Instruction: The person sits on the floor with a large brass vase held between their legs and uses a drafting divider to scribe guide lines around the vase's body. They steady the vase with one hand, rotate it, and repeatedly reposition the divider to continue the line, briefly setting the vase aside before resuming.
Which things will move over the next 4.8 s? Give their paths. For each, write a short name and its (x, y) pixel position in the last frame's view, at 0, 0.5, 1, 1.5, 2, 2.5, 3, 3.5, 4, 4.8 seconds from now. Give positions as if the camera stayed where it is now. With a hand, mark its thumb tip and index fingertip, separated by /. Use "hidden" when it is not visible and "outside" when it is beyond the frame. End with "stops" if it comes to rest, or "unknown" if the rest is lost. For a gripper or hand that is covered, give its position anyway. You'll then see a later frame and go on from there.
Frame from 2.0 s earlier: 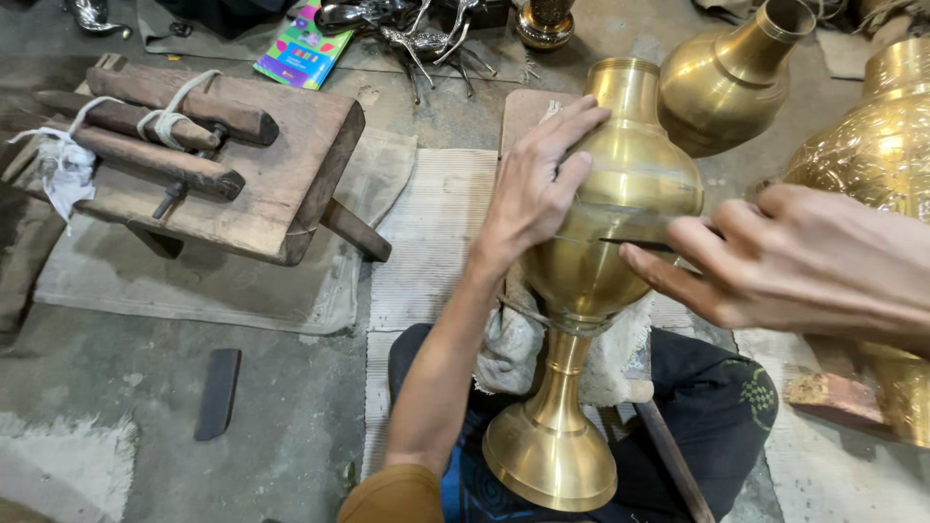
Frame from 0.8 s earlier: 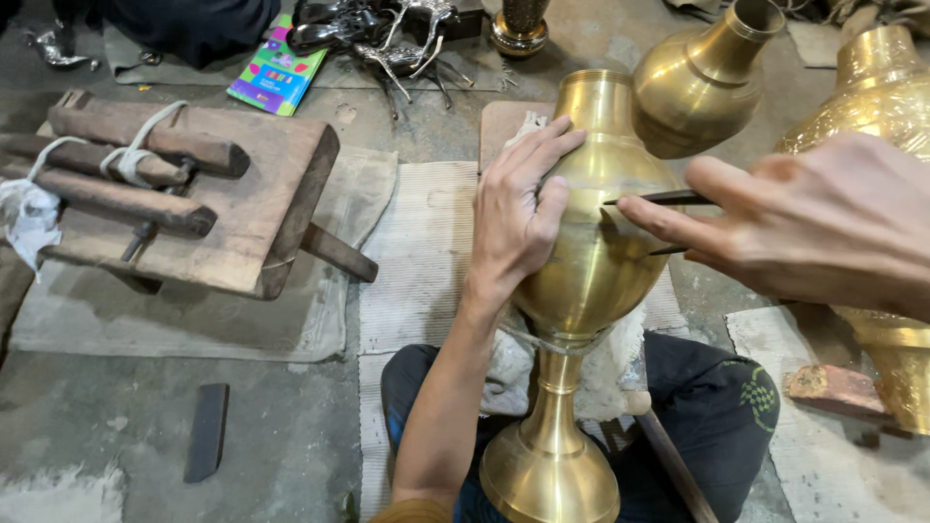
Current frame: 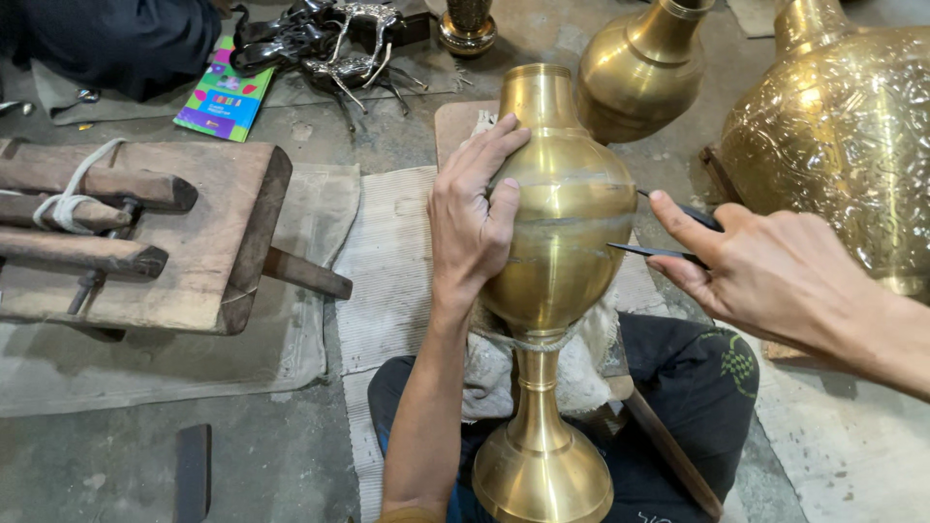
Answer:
plain brass vase: (545, 276) (540, 289) (544, 306) (510, 287) (536, 297) (526, 304) (536, 301) (533, 297) (537, 296) (547, 278)
black metal divider: (695, 241) (638, 271) (685, 308) (682, 282) (602, 243) (589, 286) (628, 310) (602, 280) (650, 317) (645, 311)
left hand: (513, 184)/(520, 132) (510, 187)/(516, 136) (549, 219)/(532, 152) (640, 261)/(629, 256) (520, 158)/(514, 110) (519, 174)/(515, 123) (512, 173)/(513, 128) (512, 172)/(514, 128) (509, 174)/(515, 132) (513, 181)/(513, 129)
right hand: (660, 271)/(654, 196) (639, 278)/(649, 289) (642, 253)/(652, 313) (649, 241)/(663, 199) (605, 251)/(589, 214) (581, 318)/(549, 256) (634, 353)/(567, 297) (576, 316)/(542, 259) (655, 325)/(581, 309) (627, 350)/(618, 264)

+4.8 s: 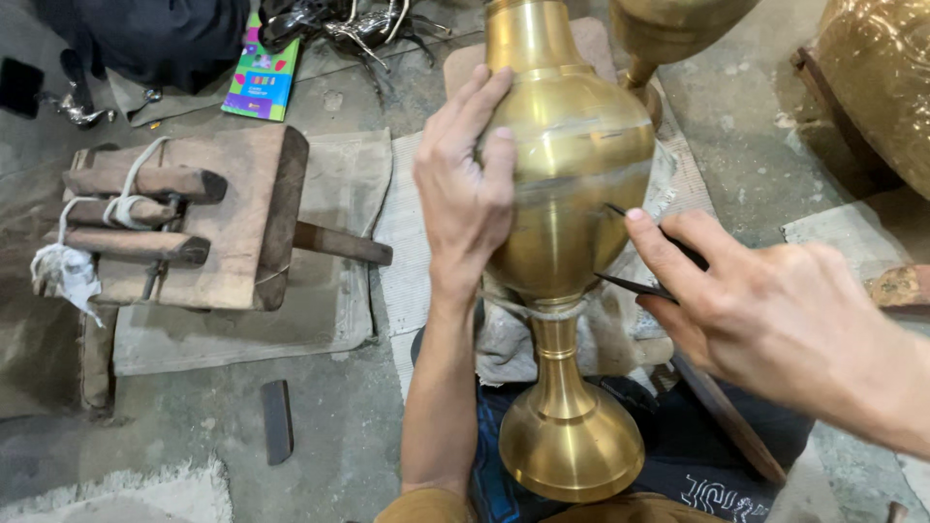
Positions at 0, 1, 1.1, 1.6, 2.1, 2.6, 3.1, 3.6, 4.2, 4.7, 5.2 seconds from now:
plain brass vase: (552, 240) (559, 244) (550, 249) (520, 266) (542, 254) (558, 238) (549, 235) (557, 239) (597, 217) (593, 210) (593, 209)
black metal divider: (668, 270) (675, 271) (672, 268) (644, 286) (669, 250) (742, 182) (709, 149) (783, 195) (759, 234) (764, 224) (766, 224)
left hand: (502, 133)/(501, 71) (493, 134)/(494, 75) (496, 133)/(493, 73) (504, 132)/(493, 74) (495, 131)/(494, 73) (483, 187)/(438, 125) (428, 185)/(438, 139) (442, 197)/(423, 152) (643, 210)/(563, 86) (639, 208)/(569, 90) (640, 207)/(569, 93)
right hand: (648, 315)/(636, 217) (639, 313)/(625, 208) (622, 317)/(625, 214) (595, 309)/(616, 205) (668, 272)/(609, 195) (688, 236)/(655, 119) (712, 109)/(690, 74) (806, 159)/(736, 123) (717, 252)/(775, 155) (715, 247)/(752, 151) (717, 245)/(755, 153)

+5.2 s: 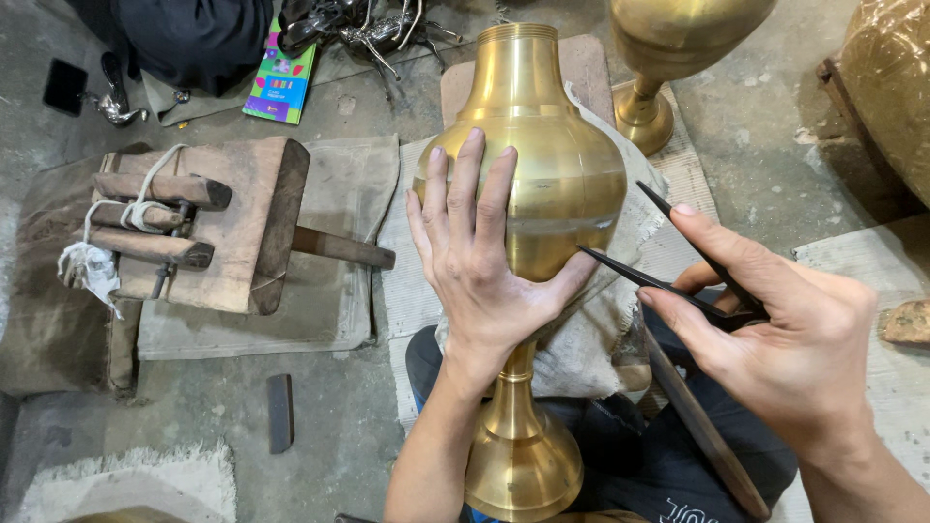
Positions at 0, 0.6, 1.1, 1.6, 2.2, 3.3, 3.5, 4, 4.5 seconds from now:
plain brass vase: (526, 259) (529, 265) (512, 281) (491, 295) (495, 299) (493, 293) (493, 293) (522, 262) (524, 258)
black metal divider: (697, 279) (668, 268) (618, 249) (528, 248) hidden (568, 266) (592, 252) (699, 268) (697, 262)
left hand: (589, 249)/(506, 148) (591, 252)/(509, 148) (574, 301)/(475, 163) (560, 310)/(439, 178) (559, 268)/(558, 217) (587, 256)/(598, 242) (598, 274)/(526, 146) (587, 245)/(499, 134) (589, 241)/(503, 133)
right hand: (655, 295)/(688, 210) (648, 293)/(642, 211) (651, 262)/(603, 193) (624, 266)/(561, 223) (567, 278)/(545, 234) (588, 324)/(553, 243) (638, 281)/(620, 236) (718, 259)/(717, 242) (712, 257)/(710, 238)

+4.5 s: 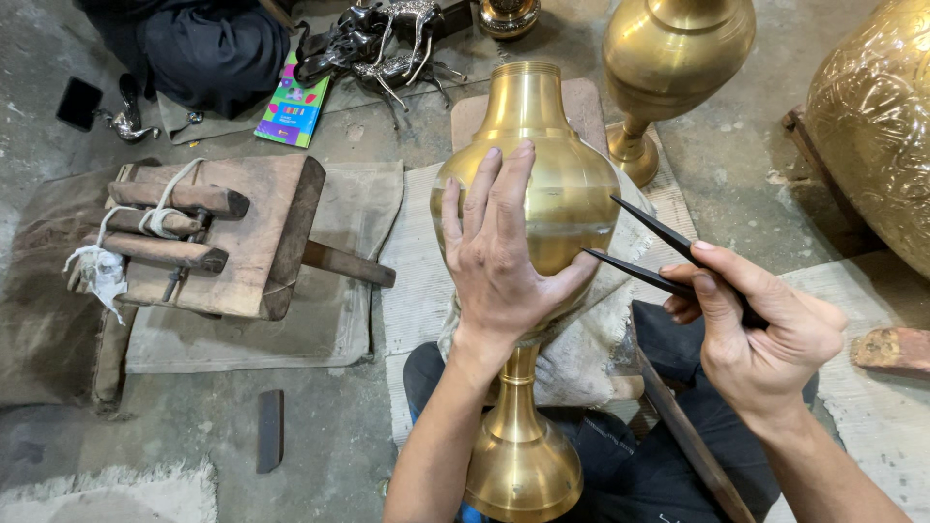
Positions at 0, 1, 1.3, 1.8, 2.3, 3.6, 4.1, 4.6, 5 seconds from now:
plain brass vase: (538, 261) (538, 262) (526, 279) (513, 287) (507, 293) (545, 270) stops
black metal divider: (689, 270) (684, 269) (630, 257) (554, 255) (542, 265) (689, 249) (686, 255) stops
left hand: (592, 253)/(523, 152) (597, 255)/(510, 150) (590, 281)/(472, 160) (573, 302)/(450, 177) (574, 295)/(467, 175) (594, 254)/(534, 154) stops
right hand: (702, 265)/(700, 249) (695, 267)/(697, 244) (667, 272)/(652, 253) (642, 288)/(574, 255) (626, 297)/(554, 268) (698, 237)/(695, 231) (699, 245)/(697, 239) stops

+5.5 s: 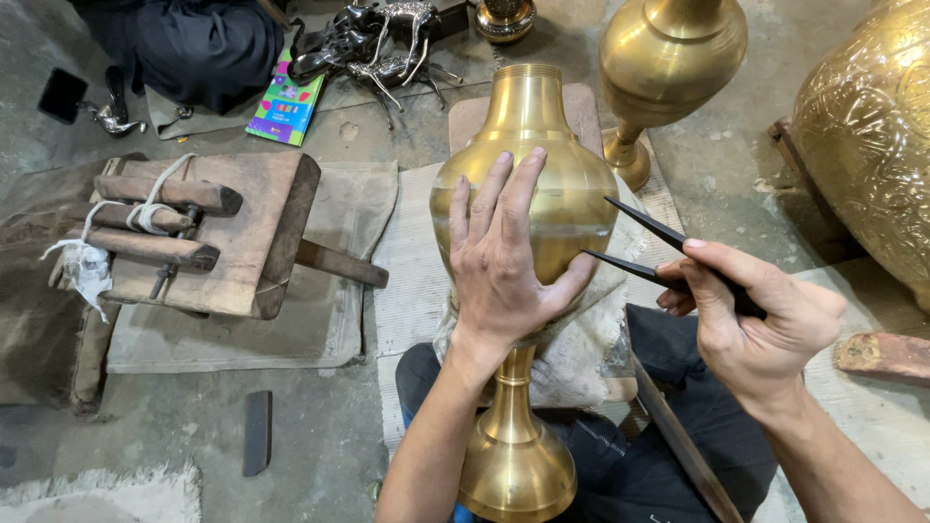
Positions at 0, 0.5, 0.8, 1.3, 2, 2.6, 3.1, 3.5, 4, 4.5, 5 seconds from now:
plain brass vase: (541, 270) (522, 278) (522, 278) (522, 278) (522, 278) (506, 275) (489, 286) (486, 281) (490, 277) (498, 276) (511, 270)
black metal divider: (677, 261) (621, 251) (611, 251) (614, 255) (606, 254) (615, 244) (562, 244) (552, 242) (591, 209) (580, 215) (666, 203)
left hand: (588, 259)/(529, 159) (607, 281)/(548, 154) (612, 263)/(629, 234) (602, 255)/(615, 241) (589, 255)/(611, 238) (551, 271)/(499, 130) (552, 264)/(491, 129) (547, 261)/(491, 129) (552, 272)/(486, 128) (564, 245)/(490, 123) (582, 254)/(520, 146)
right hand: (689, 255)/(693, 240) (677, 265)/(651, 250) (678, 265)/(630, 242) (644, 290)/(635, 241) (640, 311)/(608, 220) (678, 237)/(576, 246) (635, 246)/(553, 244) (600, 254)/(535, 239) (649, 218)/(562, 213) (644, 221)/(563, 218) (653, 253)/(614, 166)

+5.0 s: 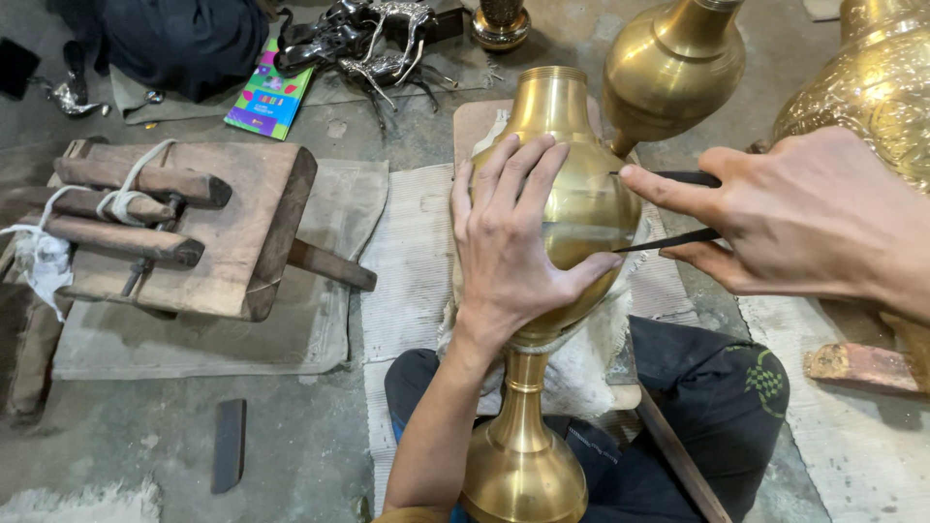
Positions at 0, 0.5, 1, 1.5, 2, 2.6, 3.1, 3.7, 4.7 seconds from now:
plain brass vase: (549, 273) (555, 271) (554, 274) (553, 277) (552, 284) (553, 285) (552, 290) (527, 289) (528, 301)
black metal divider: (695, 212) (699, 235) (695, 254) (686, 275) (675, 287) (635, 276) (688, 316) (702, 324) (612, 244)
left hand: (613, 259)/(560, 146) (612, 252)/(568, 148) (611, 252)/(569, 152) (608, 253)/(570, 154) (607, 253)/(568, 156) (606, 249)/(567, 156) (603, 249)/(559, 143) (638, 309)/(647, 257) (537, 270)/(507, 159)
right hand: (680, 261)/(641, 173) (663, 269)/(651, 187) (655, 275)/(650, 194) (649, 285)/(654, 214) (638, 288)/(645, 245) (632, 282)/(616, 298) (645, 269)/(650, 329) (653, 256)/(693, 320) (621, 264)/(613, 224)

